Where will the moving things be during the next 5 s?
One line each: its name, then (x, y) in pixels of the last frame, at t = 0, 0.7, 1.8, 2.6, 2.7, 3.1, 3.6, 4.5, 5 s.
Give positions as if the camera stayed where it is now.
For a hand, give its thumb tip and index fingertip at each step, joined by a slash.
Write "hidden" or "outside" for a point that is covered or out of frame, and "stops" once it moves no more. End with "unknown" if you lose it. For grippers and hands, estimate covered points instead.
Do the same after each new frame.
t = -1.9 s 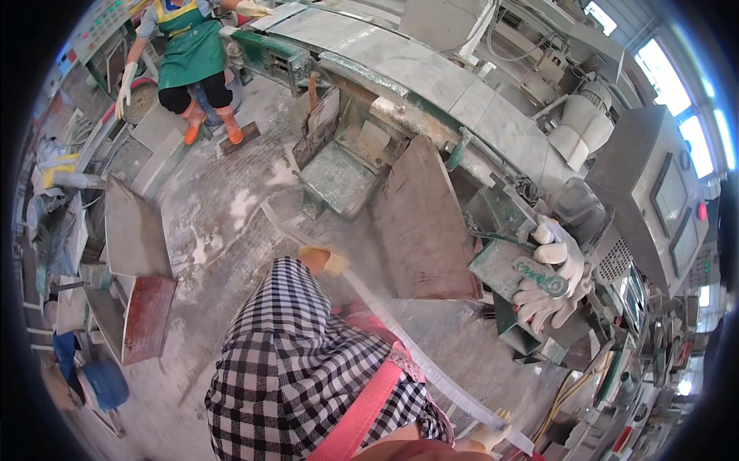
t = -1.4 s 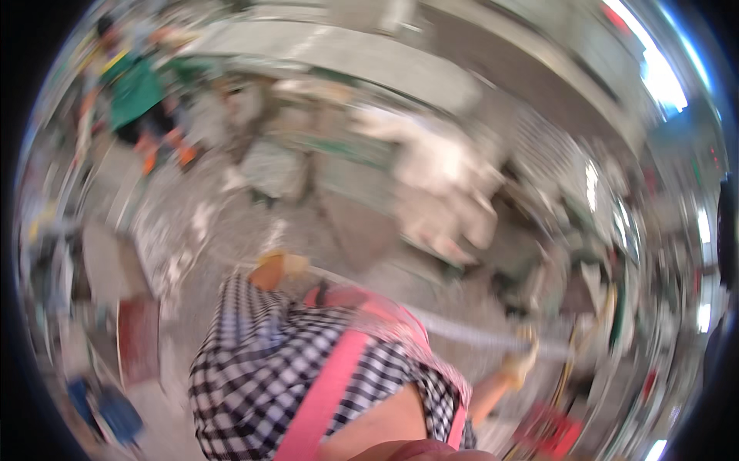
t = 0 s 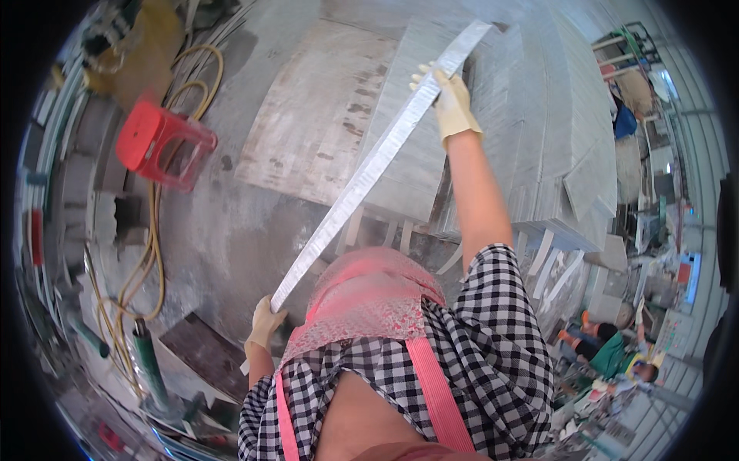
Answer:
long shiny white foam strip: (367, 175) (411, 103) (433, 138) (439, 163) (438, 165) (435, 172) (424, 159) (421, 161) (419, 198)
long dull white foam strip: hidden (414, 77) (395, 135) (393, 175) (394, 175) (400, 185) (408, 193) (403, 202) (411, 199)
left hand: (284, 310)/(274, 298) (403, 152)/(384, 154) (388, 165)/(375, 164) (394, 190)/(387, 197) (393, 185)/(382, 187) (400, 159)/(408, 136) (409, 165)/(425, 146) (405, 167)/(419, 152) (404, 161)/(410, 147)
right hand: (436, 69)/(428, 66) (437, 145)/(434, 145) (417, 215)/(427, 207) (427, 214)/(440, 211) (426, 217)/(441, 212) (436, 164)/(451, 157) (414, 176)/(425, 164) (403, 180)/(419, 168) (401, 258)/(405, 266)

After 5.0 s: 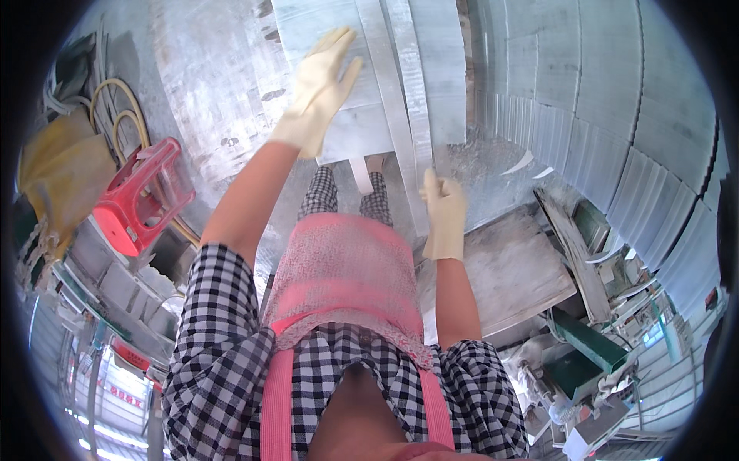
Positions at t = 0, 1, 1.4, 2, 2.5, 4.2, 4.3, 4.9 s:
long shiny white foam strip: (415, 86) (411, 73) (411, 73) (341, 28) (320, 46) (308, 27) (308, 27) (305, 2)
long dull white foam strip: (395, 109) (380, 106) (375, 52) (495, 1) (552, 1) (427, 31) (427, 31) (443, 6)
left hand: (356, 55)/(355, 28) (397, 183)/(396, 186) (401, 183)/(405, 172) (354, 201)/(365, 200) (335, 228)/(348, 233) (343, 149)/(354, 151) (343, 149)/(354, 151) (330, 167)/(316, 154)
right hand: (418, 179)/(430, 179) (395, 231)/(392, 222) (398, 170)/(395, 165) (495, 137)/(485, 112) (532, 179)/(529, 153) (450, 143)/(447, 138) (450, 143)/(447, 138) (449, 148)/(459, 130)

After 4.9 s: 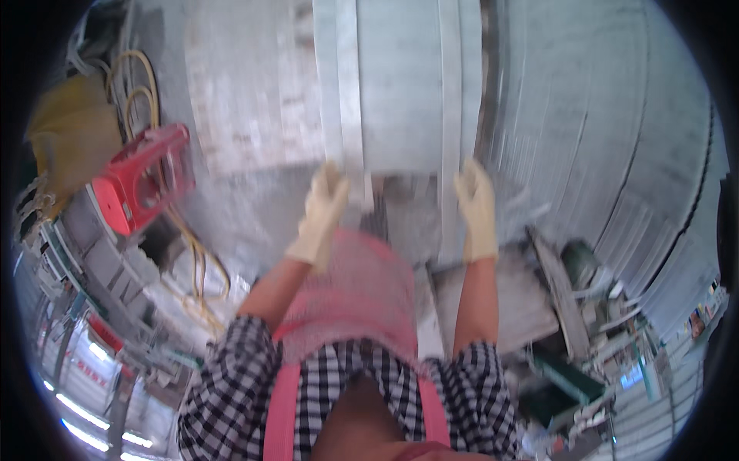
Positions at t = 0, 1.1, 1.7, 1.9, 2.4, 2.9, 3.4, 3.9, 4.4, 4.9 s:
pale grey marble tile: hidden hidden hidden hidden hidden (698, 305) (702, 267) (695, 253) (686, 211) (683, 209)
left hand: (343, 179)/(329, 165) (329, 196)/(330, 184) (273, 135)/(276, 131) (416, 113)/(428, 107) (262, 183)/(277, 170) (234, 162)/(249, 154) (242, 174)/(253, 165) (262, 161)/(274, 149) (271, 159)/(282, 150) (350, 139)/(354, 130)
right hand: (455, 177)/(467, 161) (463, 207)/(472, 198) (648, 340)/(647, 317) (698, 301)/(691, 271) unknown

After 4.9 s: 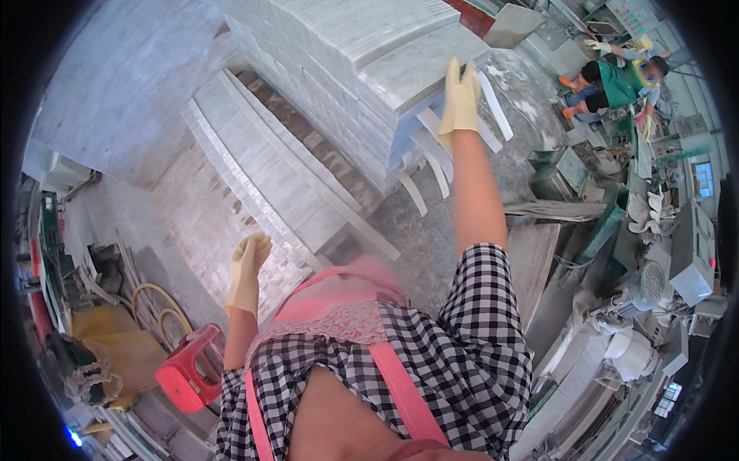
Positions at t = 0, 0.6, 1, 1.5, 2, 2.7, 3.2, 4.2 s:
pale grey marble tile: (421, 65) (410, 71) (419, 67) (417, 64) (445, 66) (445, 66) hidden hidden
left hand: (254, 239)/(260, 237) (370, 126)/(369, 137) (384, 108)/(379, 124) (388, 105)/(385, 122) (252, 280)/(248, 285) (300, 252)/(302, 254) (330, 291)/(328, 291) (429, 351)/(425, 350)
right hand: (453, 59)/(473, 62) (480, 42)/(482, 42) (478, 42)/(475, 45) (483, 41)/(479, 47) (425, 317)/(428, 310) (373, 364)/(378, 358) (330, 430)/(330, 427) outside

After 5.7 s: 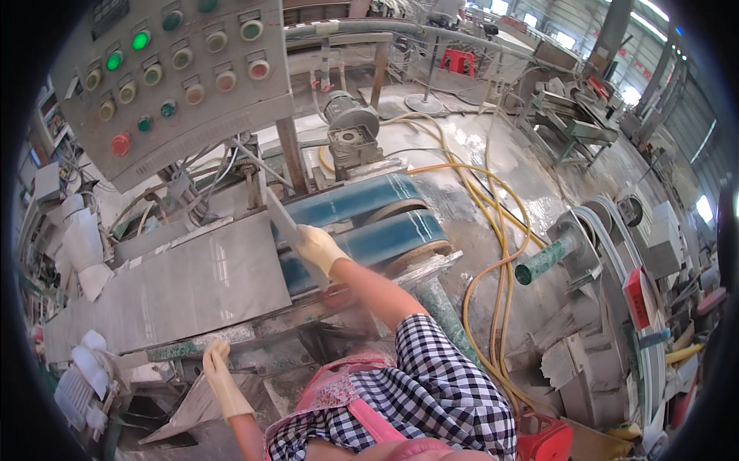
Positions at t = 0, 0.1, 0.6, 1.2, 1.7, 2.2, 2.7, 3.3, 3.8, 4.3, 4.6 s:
grey marble tile: (293, 234) (298, 228) (298, 232) (300, 234) (282, 234) (267, 239) (267, 237) (271, 238) stops
grey marble tile: hidden hidden hidden hidden (198, 286) (224, 275) (227, 277) (260, 240) hidden hidden hidden
grey marble tile: hidden hidden hidden hidden hidden hidden hidden (194, 282) (203, 284) (215, 276) (266, 248)
left hand: (214, 350)/(219, 341) (222, 320)/(227, 312) (288, 258)/(259, 242) (279, 260)/(250, 237) (237, 247)/(238, 244) (254, 257)/(235, 246) (236, 263)/(223, 251) (239, 240)/(244, 239) (226, 282)/(199, 267) (202, 263)/(205, 258) (252, 242)/(258, 241)
right hand: (299, 242)/(297, 233) (306, 238)/(304, 234) (305, 245)/(303, 239) (309, 247)/(305, 234) (290, 243)/(290, 240) (280, 255)/(280, 247) (277, 251)/(279, 250) (269, 255)/(280, 243) (284, 250)/(287, 246) (280, 245)/(286, 245) (275, 252)/(289, 240)

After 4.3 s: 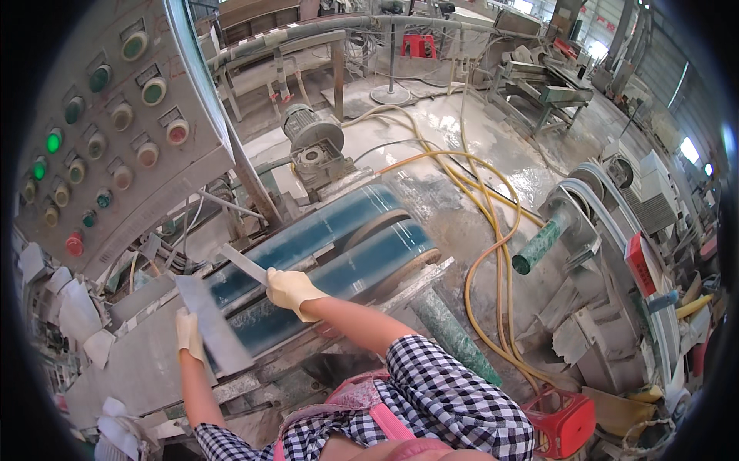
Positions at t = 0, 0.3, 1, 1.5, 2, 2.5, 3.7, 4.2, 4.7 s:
grey marble tile: (259, 273) (263, 274) (266, 267) (269, 262) (266, 254) (266, 253) (284, 277) (287, 276) (296, 249)
grey marble tile: (212, 326) (256, 291) hidden hidden hidden hidden hidden hidden hidden
grey marble tile: (167, 352) (167, 352) (178, 339) (178, 334) (241, 286) hidden hidden hidden hidden
left hand: (197, 312)/(199, 306) (241, 283)/(247, 280) (210, 332)/(181, 323) (198, 324)/(185, 315) (232, 287)/(233, 282) (237, 244)/(247, 219) (217, 298)/(229, 289) (257, 310)/(235, 286) (272, 286)/(255, 280)
right hand: (270, 283)/(276, 280) (266, 291)/(278, 275) (277, 289)/(287, 267) (280, 281)/(289, 257) (274, 274)/(287, 258) (285, 269)/(287, 256) (324, 272)/(332, 232) (329, 269)/(326, 232) (337, 244)/(341, 223)

